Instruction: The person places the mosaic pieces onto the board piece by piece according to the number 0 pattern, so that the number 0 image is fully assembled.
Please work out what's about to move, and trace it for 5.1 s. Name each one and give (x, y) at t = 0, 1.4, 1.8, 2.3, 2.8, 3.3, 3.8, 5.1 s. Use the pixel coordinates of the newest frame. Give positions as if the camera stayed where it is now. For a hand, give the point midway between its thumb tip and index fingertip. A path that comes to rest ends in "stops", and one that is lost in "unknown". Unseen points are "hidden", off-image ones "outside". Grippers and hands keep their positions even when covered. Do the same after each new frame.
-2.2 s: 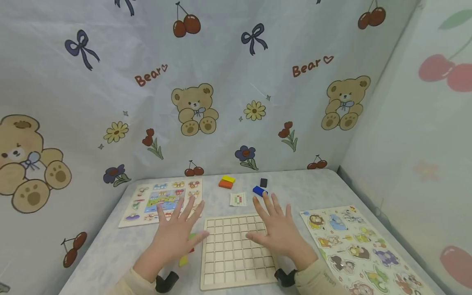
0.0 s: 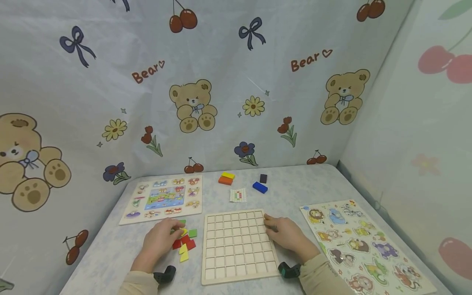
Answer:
yellow quarter-circle tile: (184, 233) (229, 224) stops
red square tile: hidden (166, 238) (166, 238) (166, 238) (166, 238) (166, 236) (167, 234) (234, 224)
left hand: (186, 232) (231, 224) (229, 226) (216, 221) (169, 225) (168, 239) (170, 235) (237, 225)

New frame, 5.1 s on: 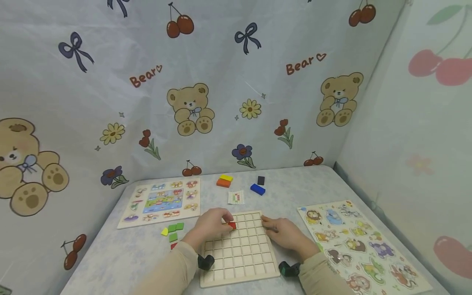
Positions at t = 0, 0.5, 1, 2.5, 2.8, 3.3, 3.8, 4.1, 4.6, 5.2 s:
yellow quarter-circle tile: (164, 232) (164, 232) (164, 232) (166, 234) (187, 228) (232, 222) (243, 224) stops
left hand: (235, 227) (237, 229) (223, 223) (167, 233) (189, 228) (236, 222) (246, 226) (246, 227) (244, 222) (182, 222)

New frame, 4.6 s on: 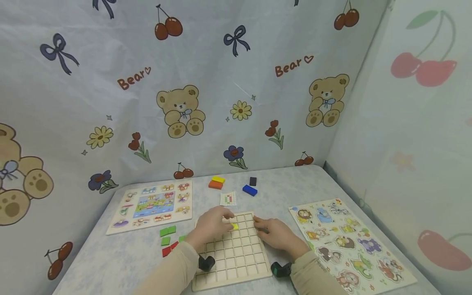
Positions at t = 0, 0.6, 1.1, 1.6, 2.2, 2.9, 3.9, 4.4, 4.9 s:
green square tile: (164, 232) (164, 232) (164, 232) (165, 232) (165, 231) (179, 228) (219, 238) stops
left hand: (236, 224) (173, 225) (166, 232) (165, 232) (166, 233) (183, 229) (221, 242) (222, 242) (185, 221)

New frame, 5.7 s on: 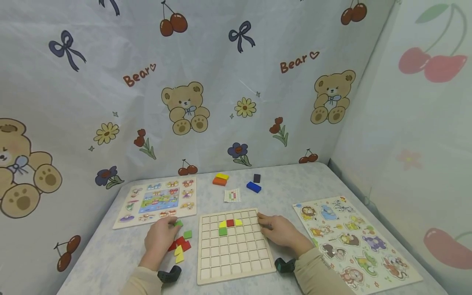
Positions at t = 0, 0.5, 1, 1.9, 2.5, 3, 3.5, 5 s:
green square tile: (178, 225) (209, 229) (225, 242) stops
green square tile: (187, 234) (187, 234) (187, 234) (187, 234) (187, 234) (187, 234) (189, 233) (226, 249)
left hand: (181, 225) (212, 229) (228, 246) (226, 244) (221, 237) (188, 231) (193, 234) (228, 255)

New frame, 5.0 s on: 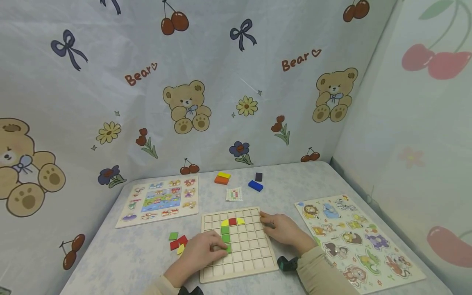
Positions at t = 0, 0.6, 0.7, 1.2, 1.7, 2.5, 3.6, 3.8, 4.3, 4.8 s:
yellow quarter-circle tile: (181, 249) (181, 249) (181, 249) (181, 249) (184, 245) (218, 246) (227, 259) stops
left hand: (231, 253) (226, 249) (216, 240) (184, 249) (186, 249) (217, 247) (229, 263) (231, 263) (232, 262) (230, 256)

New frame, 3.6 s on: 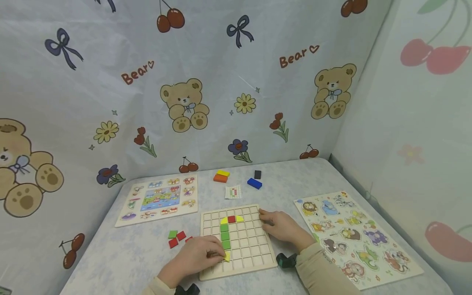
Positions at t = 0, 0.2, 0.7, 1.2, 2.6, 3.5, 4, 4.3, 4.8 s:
green square tile: (173, 234) (173, 234) (173, 234) (173, 234) (173, 233) (173, 227) (220, 243) (235, 254) (238, 255)
left hand: (228, 261) (230, 261) (231, 260) (229, 254) (174, 237) (175, 231) (220, 247) (236, 260) (239, 260)

